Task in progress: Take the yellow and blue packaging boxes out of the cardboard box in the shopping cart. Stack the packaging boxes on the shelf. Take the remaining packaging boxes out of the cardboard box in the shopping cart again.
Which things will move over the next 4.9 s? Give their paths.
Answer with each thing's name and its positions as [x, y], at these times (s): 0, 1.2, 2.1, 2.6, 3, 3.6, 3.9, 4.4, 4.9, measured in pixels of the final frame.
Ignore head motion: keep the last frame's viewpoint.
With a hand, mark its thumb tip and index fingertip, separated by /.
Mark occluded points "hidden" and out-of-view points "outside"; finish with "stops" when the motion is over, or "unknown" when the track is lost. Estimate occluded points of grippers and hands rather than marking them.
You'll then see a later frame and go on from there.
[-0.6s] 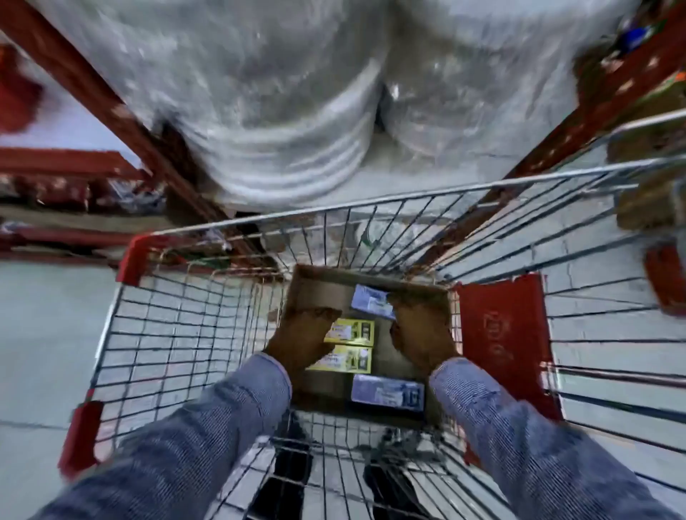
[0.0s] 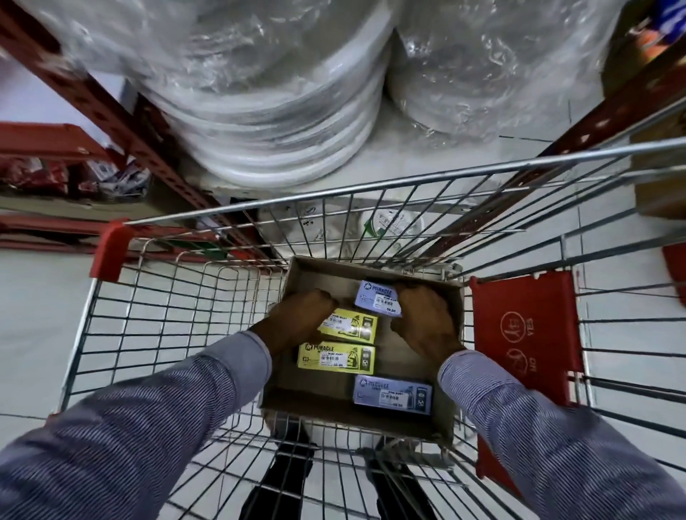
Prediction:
yellow packaging box: [337, 357] [337, 357] [337, 357] [337, 357] [337, 357] [337, 357] [337, 357] [348, 361] [344, 332]
blue packaging box: [392, 396] [392, 396] [392, 396] [392, 396] [392, 396] [392, 396] [392, 396] [382, 394] [385, 375]

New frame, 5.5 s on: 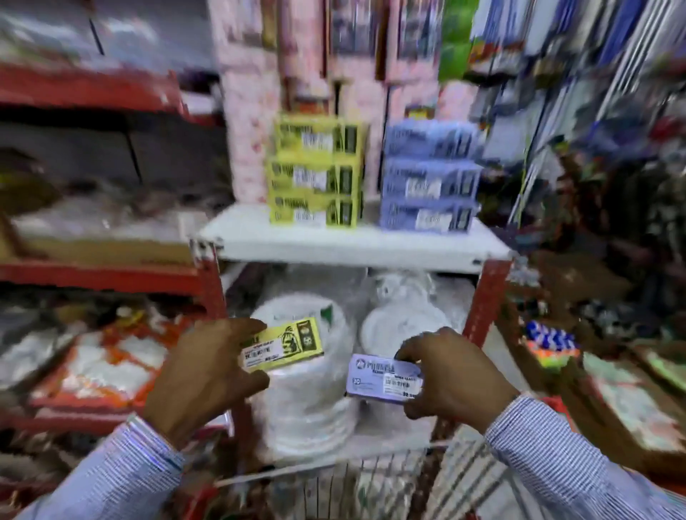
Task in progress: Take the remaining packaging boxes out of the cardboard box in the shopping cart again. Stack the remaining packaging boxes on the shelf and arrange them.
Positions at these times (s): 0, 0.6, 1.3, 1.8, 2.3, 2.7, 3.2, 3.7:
yellow packaging box: [281, 345] [308, 127] [319, 150] stops
blue packaging box: [388, 380] [441, 127] [430, 150] [440, 148] stops
left hand: [268, 389]/[270, 332] [286, 168]/[292, 112] [302, 164]/[314, 133] [308, 167]/[298, 104] [296, 192]/[286, 142] [323, 180]/[309, 122] [408, 174]/[420, 118] [394, 180]/[415, 122]
right hand: [406, 419]/[402, 376] [443, 169]/[443, 123] [440, 174]/[433, 134] [365, 164]/[376, 100] [317, 185]/[317, 134] [346, 174]/[349, 119] [454, 168]/[477, 117] [445, 174]/[464, 128]

